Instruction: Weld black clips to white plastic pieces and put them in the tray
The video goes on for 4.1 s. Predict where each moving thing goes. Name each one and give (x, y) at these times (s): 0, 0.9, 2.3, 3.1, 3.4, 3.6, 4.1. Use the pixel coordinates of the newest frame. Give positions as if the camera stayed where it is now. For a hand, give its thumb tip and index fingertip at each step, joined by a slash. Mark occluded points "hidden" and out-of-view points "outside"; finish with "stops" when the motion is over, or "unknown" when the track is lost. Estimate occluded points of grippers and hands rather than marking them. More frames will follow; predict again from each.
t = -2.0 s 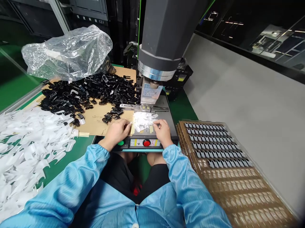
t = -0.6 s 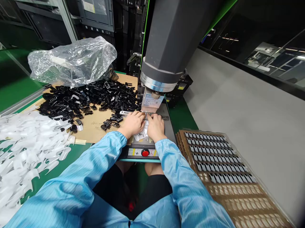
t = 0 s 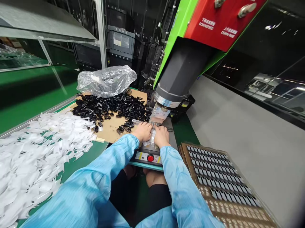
black plastic clip: hidden (129, 131) (156, 126) stops
black plastic clip: hidden (119, 131) (129, 136) (152, 127) stops
left hand: (151, 133)/(153, 130) (118, 134)/(118, 132) (128, 138)/(130, 138) (152, 129)/(151, 127) stops
right hand: (157, 134)/(155, 126) (129, 133)/(129, 131) (156, 129)/(156, 126) (157, 133)/(156, 127) stops

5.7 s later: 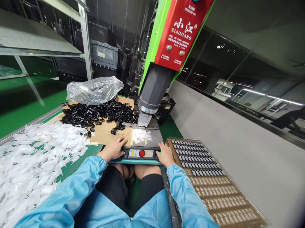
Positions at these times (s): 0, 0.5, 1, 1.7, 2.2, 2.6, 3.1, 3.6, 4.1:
black plastic clip: hidden hidden (146, 126) (149, 137) (146, 148) (145, 151) stops
black plastic clip: hidden hidden (139, 125) (142, 139) (142, 148) (137, 151) stops
left hand: (123, 152)/(127, 141) (127, 148)/(127, 142) (142, 127)/(141, 121) (144, 141)/(142, 139) (143, 148)/(142, 146) (143, 149)/(144, 149) (143, 150)/(145, 151) stops
right hand: (158, 152)/(159, 144) (155, 139)/(155, 136) (143, 127)/(146, 124) (149, 139)/(148, 136) (147, 151)/(148, 147) (145, 154)/(146, 150) stops

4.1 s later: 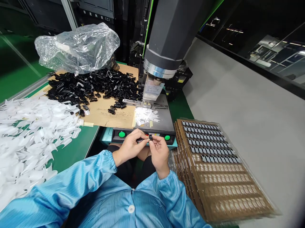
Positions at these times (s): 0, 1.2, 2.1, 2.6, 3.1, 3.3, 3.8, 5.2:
black plastic clip: (151, 137) (165, 114) (165, 112) stops
left hand: (149, 140)/(149, 140) (147, 132)/(149, 129) (154, 137)/(152, 137) unknown
right hand: (151, 141)/(152, 136) (165, 115)/(166, 113) (143, 135)/(151, 121) (157, 124)/(157, 118) (156, 122)/(155, 119) (157, 121)/(154, 119) (160, 120)/(157, 119) (124, 109)/(120, 102)

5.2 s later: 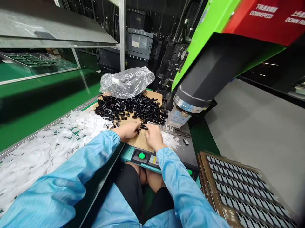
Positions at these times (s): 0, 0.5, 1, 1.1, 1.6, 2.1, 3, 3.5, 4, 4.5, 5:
black plastic clip: (144, 127) (137, 130) (147, 135) (148, 135) (176, 131) (171, 130) hidden hidden hidden hidden (173, 130)
black plastic clip: (138, 130) (133, 131) (139, 132) (139, 129) (146, 131) (167, 129) hidden hidden hidden hidden (167, 127)
left hand: (136, 132)/(139, 129) (134, 132)/(135, 130) (139, 129)/(138, 129) (142, 132)/(140, 130) (145, 133)/(146, 132) (169, 131)/(168, 130) (141, 154)/(148, 142) (142, 156)/(147, 145) (152, 147)/(149, 142) (165, 132)/(162, 123) (170, 130)/(171, 126)
right hand: (147, 132)/(144, 125) (139, 130)/(136, 129) (150, 135)/(147, 133) (151, 137)/(147, 136) (177, 134)/(175, 129) (172, 135)/(171, 129) (188, 170)/(189, 158) (189, 171)/(187, 159) (191, 167)/(188, 161) (177, 138)/(181, 130) (171, 130)/(174, 128)

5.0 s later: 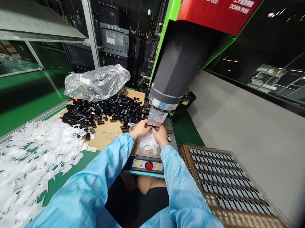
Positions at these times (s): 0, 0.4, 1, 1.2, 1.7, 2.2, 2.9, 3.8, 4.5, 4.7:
black plastic clip: (155, 128) (158, 143) (159, 175) (159, 176) (161, 179) (160, 180) (154, 183) (154, 183) (153, 180) (153, 180)
black plastic clip: (148, 125) (151, 142) (154, 174) (154, 174) (150, 176) (151, 178) (144, 186) (143, 186) (142, 179) (142, 179)
left hand: (151, 128)/(152, 124) (153, 146)/(152, 140) (154, 181)/(153, 171) (154, 182)/(153, 172) (151, 178)/(152, 173) (150, 178)/(154, 173) (153, 188)/(156, 181) (153, 189)/(155, 181) (153, 183)/(153, 177) (153, 183)/(153, 177)
right hand: (153, 128)/(156, 125) (156, 145)/(157, 140) (158, 180)/(160, 170) (157, 180)/(160, 171) (163, 182)/(163, 172) (164, 181)/(162, 172) (158, 183)/(157, 182) (158, 182)/(157, 181) (155, 187)/(156, 183) (155, 188)/(155, 184)

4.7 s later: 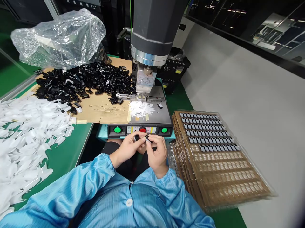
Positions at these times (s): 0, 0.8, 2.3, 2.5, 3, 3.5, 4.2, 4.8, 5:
black plastic clip: (160, 106) (160, 106) (160, 106) (160, 106) (160, 106) (160, 106) (160, 106) (160, 109) (182, 116)
black plastic clip: (147, 137) (146, 142) (148, 141) (148, 140) (148, 143) (148, 143) (164, 119) (179, 118) (184, 118)
black plastic clip: (137, 137) (136, 138) (136, 139) (139, 142) (140, 146) (140, 146) (141, 141) (139, 145) (138, 147)
left hand: (147, 138)/(147, 135) (146, 140)/(146, 140) (146, 141)/(148, 138) (148, 144)/(149, 139) (147, 147)/(149, 142) (147, 147)/(148, 142) (147, 142)/(147, 138) (147, 146)/(146, 142) (147, 148)/(145, 143)
right hand: (149, 142)/(148, 139) (143, 148)/(145, 146) (148, 146)/(151, 143) (150, 144)/(152, 141) (152, 143)/(152, 143) (152, 144)/(151, 144) (167, 110)/(163, 114) (159, 109)/(162, 108) (182, 118)/(182, 117)

